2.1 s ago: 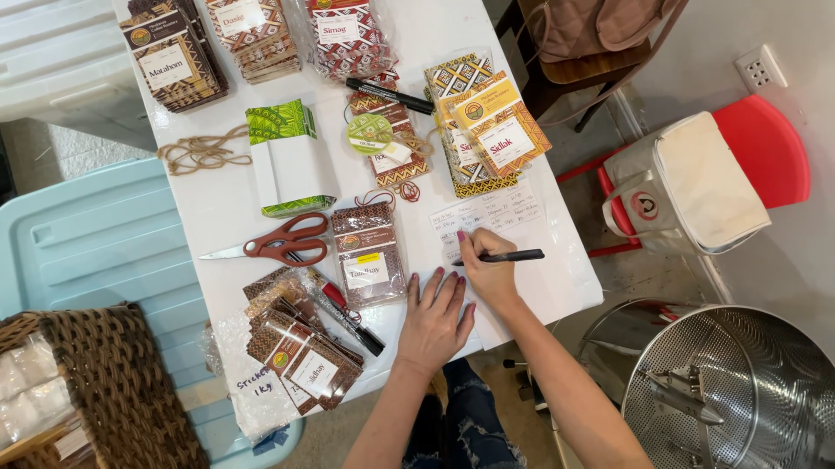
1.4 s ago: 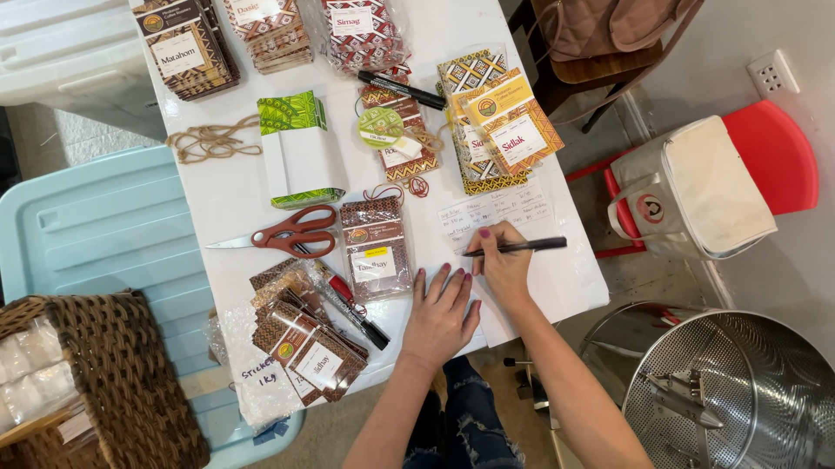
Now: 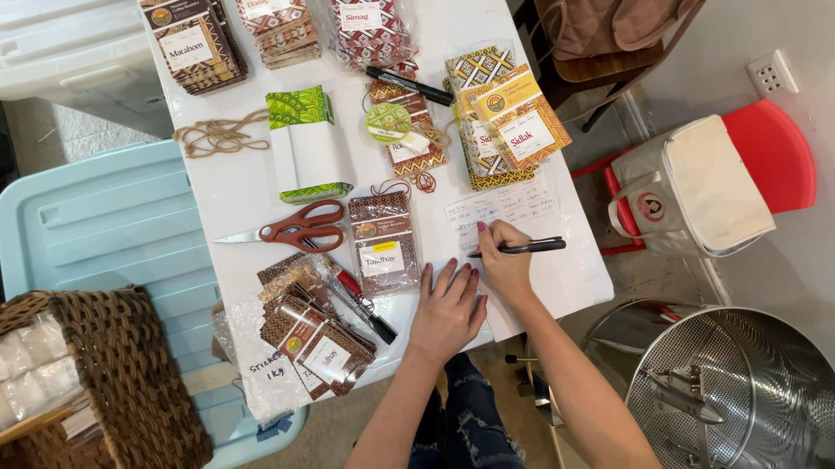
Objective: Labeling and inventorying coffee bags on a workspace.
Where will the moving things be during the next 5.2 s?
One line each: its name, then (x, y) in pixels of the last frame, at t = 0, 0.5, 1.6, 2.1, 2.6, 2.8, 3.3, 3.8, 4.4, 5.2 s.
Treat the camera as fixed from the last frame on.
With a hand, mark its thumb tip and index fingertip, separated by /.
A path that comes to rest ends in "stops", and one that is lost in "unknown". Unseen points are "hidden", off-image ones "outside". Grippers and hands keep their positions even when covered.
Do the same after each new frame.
black pen: (518, 249) (515, 250) (517, 251) (520, 250) (528, 246) (527, 247) (527, 246) (528, 246) (531, 246) (545, 245)
right hand: (478, 223)/(493, 256) (477, 224)/(492, 256) (484, 223)/(498, 255) (490, 222)/(499, 254) (491, 218)/(504, 251) (488, 219)/(503, 251) (494, 220)/(506, 250) (498, 221)/(509, 252) (502, 218)/(511, 252) (534, 209)/(515, 236)

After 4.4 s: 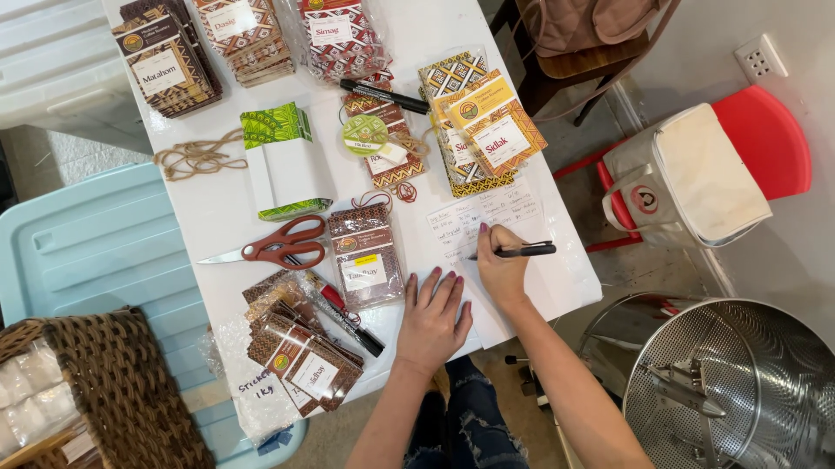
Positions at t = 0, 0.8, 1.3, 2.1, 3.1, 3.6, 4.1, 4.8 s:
right hand: (484, 224)/(494, 258) (513, 215)/(496, 243) (509, 215)/(493, 243) (502, 215)/(492, 243) (465, 219)/(483, 253) stops

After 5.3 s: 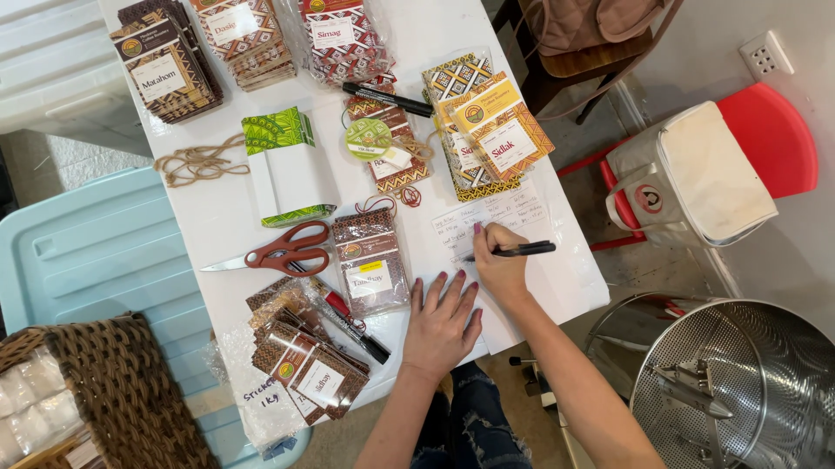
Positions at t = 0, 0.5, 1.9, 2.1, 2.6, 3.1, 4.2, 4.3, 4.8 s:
right hand: (478, 225)/(493, 257) (482, 225)/(495, 258) (492, 220)/(499, 257) (500, 217)/(506, 251) (478, 223)/(496, 257) (477, 224)/(493, 258) (489, 220)/(499, 255) (492, 219)/(502, 253) (498, 215)/(503, 249)

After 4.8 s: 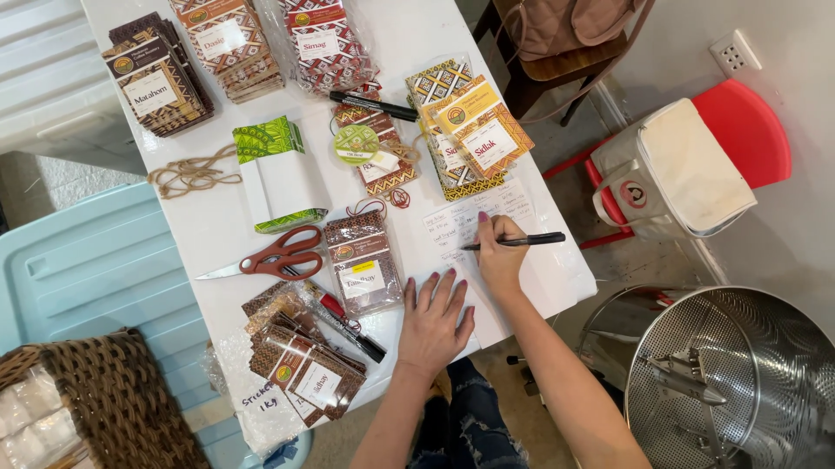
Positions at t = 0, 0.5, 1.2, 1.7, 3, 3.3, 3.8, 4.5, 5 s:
black pen: (514, 242) (544, 255) (520, 275) (496, 274) (550, 285) (548, 286) (547, 286) (539, 287) (537, 281)
right hand: (484, 213)/(492, 245) (542, 219)/(531, 241) (503, 233)/(489, 262) (471, 238)/(478, 273) (535, 247)/(532, 278) (535, 248)/(529, 279) (533, 247)/(525, 279) (522, 249)/(517, 279) (539, 247)/(514, 267)

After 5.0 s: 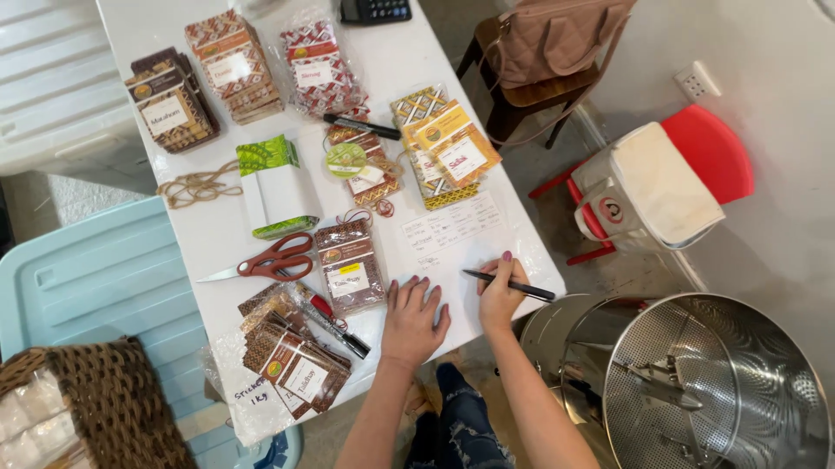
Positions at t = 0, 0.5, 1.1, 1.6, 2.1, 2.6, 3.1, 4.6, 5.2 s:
black pen: (509, 284) (486, 274) (444, 276) (420, 269) (419, 283) stops
stack of brown patterned coffee labels: (296, 366) (296, 366) (296, 366) (296, 366) (306, 366) (286, 353) (317, 379) (396, 344) (401, 343)
left hand: (446, 306)/(440, 288) (441, 321)/(441, 293) (400, 355)/(405, 337) (358, 381)/(360, 362) (280, 399)/(256, 384) (299, 381)/(281, 367) (316, 412)/(285, 367) (404, 360)/(378, 307) (403, 350)/(389, 322)
right hand: (510, 253)/(488, 273) (479, 279)/(476, 296) (442, 295)/(445, 283) (423, 288)/(426, 271) (374, 338)/(364, 325) (283, 385)/(277, 327) (311, 390)/(305, 381) (391, 330)/(383, 308) (399, 336)/(386, 331)

